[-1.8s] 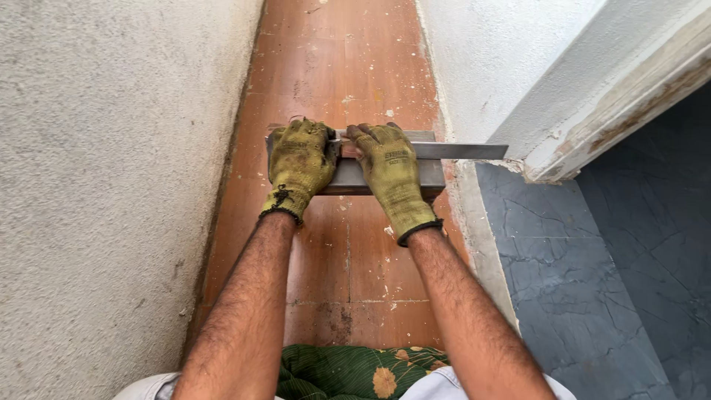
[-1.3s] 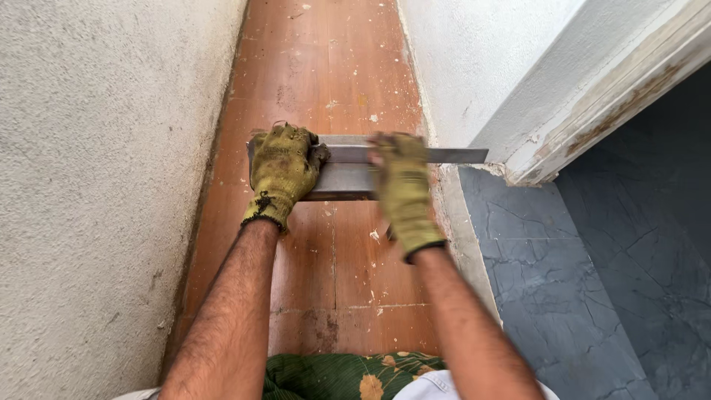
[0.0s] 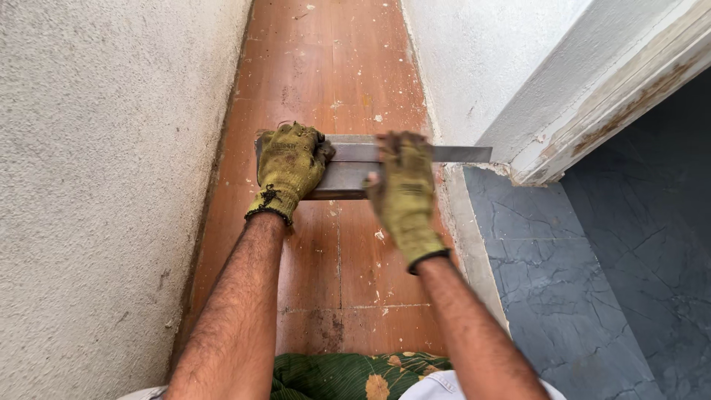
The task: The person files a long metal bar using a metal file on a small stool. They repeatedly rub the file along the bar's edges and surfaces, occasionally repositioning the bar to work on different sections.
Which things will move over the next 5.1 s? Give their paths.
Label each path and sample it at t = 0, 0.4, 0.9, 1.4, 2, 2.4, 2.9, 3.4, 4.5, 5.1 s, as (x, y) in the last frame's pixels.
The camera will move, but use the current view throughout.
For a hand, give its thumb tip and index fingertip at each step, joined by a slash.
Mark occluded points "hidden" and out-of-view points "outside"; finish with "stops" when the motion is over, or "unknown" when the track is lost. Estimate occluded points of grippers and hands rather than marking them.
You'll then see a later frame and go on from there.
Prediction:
long flat metal bar: (374, 152) (375, 151) (372, 150) (377, 150) (374, 154) (381, 154) (376, 150) (382, 154) (390, 148) (391, 153)
small reddish-brown sandpaper piece: (383, 151) (454, 148) (404, 152) (341, 149) (326, 154) (459, 156) (434, 154) (372, 152) (416, 146) (428, 151)
left hand: (330, 147)/(315, 146) (322, 141)/(315, 145) (332, 144)/(318, 140) (327, 152)/(315, 136) (319, 156)/(315, 136) (336, 158)/(316, 144) (338, 156)/(318, 144) (342, 159)/(321, 145) (318, 155)/(300, 151) (320, 150)/(302, 145)
right hand: (379, 171)/(385, 129) (437, 165)/(450, 127) (395, 172)/(410, 142) (337, 173)/(346, 136) (324, 171)/(335, 141) (450, 157)/(468, 158) (417, 165)/(438, 140) (372, 165)/(374, 151) (403, 160)/(418, 134) (433, 158)/(432, 130)

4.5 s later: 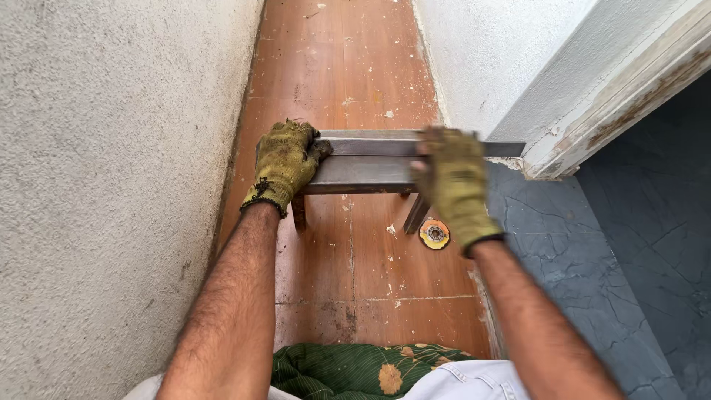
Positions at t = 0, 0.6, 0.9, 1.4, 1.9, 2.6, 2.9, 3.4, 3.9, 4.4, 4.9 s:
long flat metal bar: (400, 147) (401, 151) (409, 152) (401, 158) (411, 166) (401, 151) (384, 150) (391, 155) stops
small reddish-brown sandpaper piece: (425, 144) (438, 149) (525, 166) (452, 161) (448, 163) (369, 148) (415, 138) (393, 116) (338, 147) (334, 154) (438, 152)
left hand: (328, 154)/(311, 151) (331, 150)/(312, 145) (332, 152)/(312, 145) (335, 180)/(321, 174) (336, 135)/(336, 155) (324, 157)/(323, 142) (307, 152)/(305, 144) (303, 158)/(300, 142) (308, 159)/(299, 144) (316, 154)/(297, 144) (320, 160)/(304, 145)
right hand: (413, 159)/(428, 132) (443, 156)/(442, 128) (534, 155)/(530, 157) (438, 128)/(451, 155) (445, 133)/(447, 154) (370, 155)/(378, 149) (406, 144)/(417, 142) (393, 128)/(397, 113) (347, 149)/(342, 137) (335, 173)/(341, 148) (446, 152)/(432, 141)

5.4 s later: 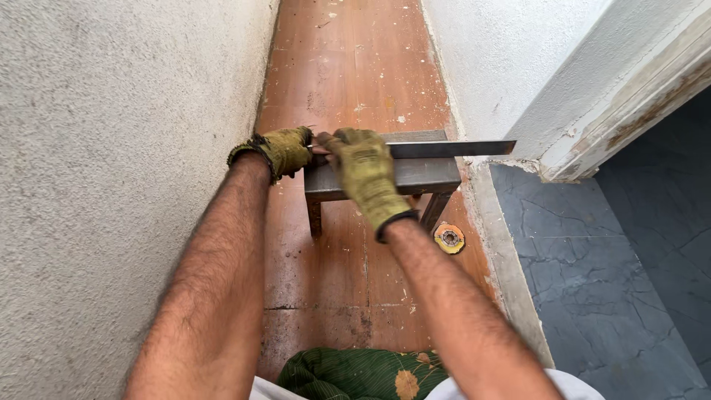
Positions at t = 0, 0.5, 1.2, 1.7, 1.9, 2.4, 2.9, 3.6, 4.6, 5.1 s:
long flat metal bar: (404, 150) (405, 161) (403, 160) (401, 160) (400, 158) (396, 157) (399, 156) (400, 161) (388, 153) (388, 157)
small reddish-brown sandpaper piece: (322, 147) (432, 160) (426, 163) (466, 161) (406, 160) (436, 160) (341, 161) (347, 157) (424, 149) (341, 157)
left hand: (315, 156)/(309, 153) (320, 165)/(308, 153) (326, 162)/(302, 148) (324, 167)/(303, 146) (325, 168)/(303, 151) (325, 168)/(301, 150) (323, 166)/(304, 147) (324, 166)/(309, 148) (258, 106)/(261, 101) (296, 131)/(302, 158)
right hand: (333, 158)/(321, 140) (428, 161)/(431, 149) (418, 169)/(418, 152) (455, 175)/(465, 152) (383, 176)/(398, 144) (420, 180)/(439, 149) (331, 194)/(345, 149) (337, 180)/(352, 140) (406, 178)/(432, 142) (337, 175)/(340, 144)

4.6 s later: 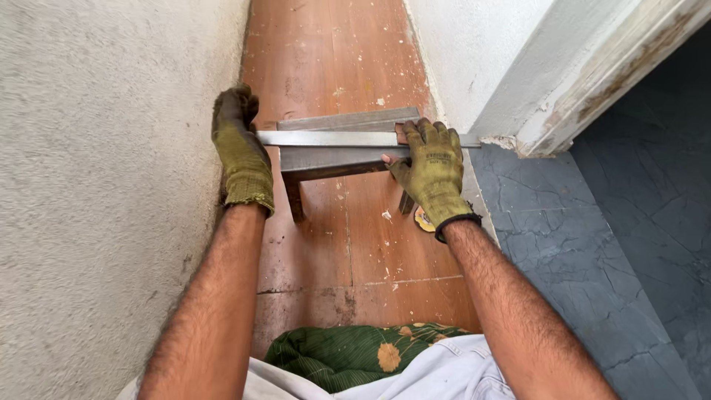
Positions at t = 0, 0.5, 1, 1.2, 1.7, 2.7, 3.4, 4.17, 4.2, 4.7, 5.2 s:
long flat metal bar: (367, 139) (369, 143) (371, 150) (373, 149) (372, 148) (371, 150) (373, 147) (378, 150) (377, 151) (384, 147) (378, 148)
small reddish-brown sandpaper piece: (402, 133) (320, 145) (328, 149) (318, 153) (314, 148) (311, 162) (317, 151) (318, 146) (327, 141) (311, 134) (322, 139)
left hand: (233, 95)/(237, 91) (275, 121)/(283, 148) (273, 130)/(287, 147) (274, 129)/(289, 145) (274, 127)/(287, 141) (262, 128)/(276, 140) (273, 120)/(288, 143) (279, 117)/(279, 137) (279, 118)/(278, 138) (278, 116)/(279, 132) (274, 116)/(284, 129)
right hand: (386, 163)/(410, 126) (318, 163)/(319, 132) (328, 174)/(333, 136) (312, 166)/(305, 136) (316, 152)/(314, 151) (301, 183)/(303, 141) (321, 165)/(306, 135) (323, 152)/(307, 139) (327, 151)/(310, 138) (316, 135)/(306, 129) (319, 144)/(310, 137)

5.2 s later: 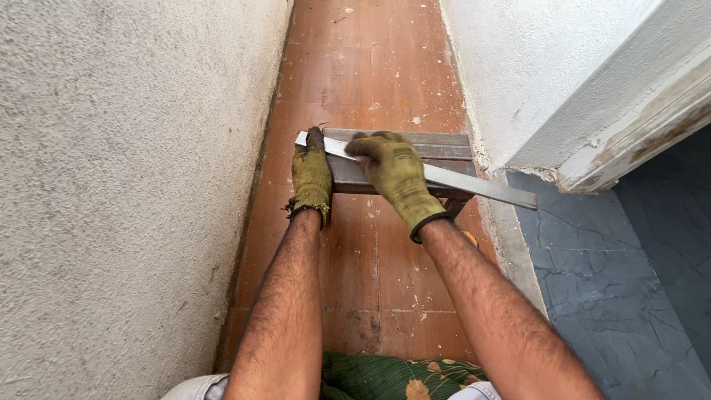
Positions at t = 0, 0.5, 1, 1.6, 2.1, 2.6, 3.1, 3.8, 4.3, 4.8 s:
small reddish-brown sandpaper piece: (361, 154) (385, 157) (380, 158) (366, 159) (350, 151) (346, 152) (353, 153) (339, 148) (352, 155) (463, 188)
left hand: (314, 127)/(320, 139) (317, 128)/(313, 139) (314, 127)/(315, 140) (317, 125)/(315, 142) (316, 125)/(315, 141) (310, 125)/(314, 132) (314, 128)/(287, 130) (311, 128)/(309, 131) (314, 129)/(311, 133) (311, 133)/(303, 140)
right hand: (357, 160)/(348, 152) (378, 160)/(368, 151) (377, 161)/(369, 153) (365, 162)/(357, 154) (355, 154)/(344, 149) (350, 156)/(342, 153) (351, 156)/(345, 148) (341, 150)/(333, 143) (351, 155)/(342, 148) (452, 189)/(450, 179)

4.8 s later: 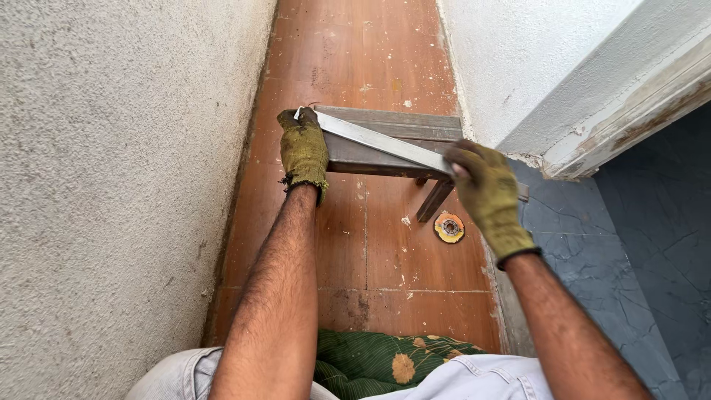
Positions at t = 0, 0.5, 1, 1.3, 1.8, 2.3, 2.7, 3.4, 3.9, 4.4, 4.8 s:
long flat metal bar: (409, 152) (404, 147) (406, 139) (409, 140) (388, 138) (355, 132) (352, 134) (353, 137) (348, 138) (345, 138) (319, 139)
small reddish-brown sandpaper piece: (457, 167) (462, 153) (441, 131) (444, 130) (465, 120) (423, 139) (425, 139) (398, 138) (449, 145) (450, 148) (466, 151)
left hand: (305, 107)/(296, 115) (301, 110)/(289, 114) (306, 107)/(288, 110) (316, 104)/(285, 87) (370, 137)/(359, 121) (376, 98)/(348, 80) (370, 113)/(343, 119) (357, 109)/(338, 111) (355, 111)/(335, 118) (394, 147)/(379, 128) (365, 145)/(352, 133)
right hand: (445, 167)/(444, 158) (457, 158)/(452, 142) (437, 128)/(445, 119) (442, 128)/(445, 120) (473, 122)/(474, 99) (421, 150)/(425, 127) (416, 152)/(416, 136) (400, 144)/(400, 125) (447, 152)/(447, 137) (453, 160)/(452, 134) (474, 168)/(476, 134)

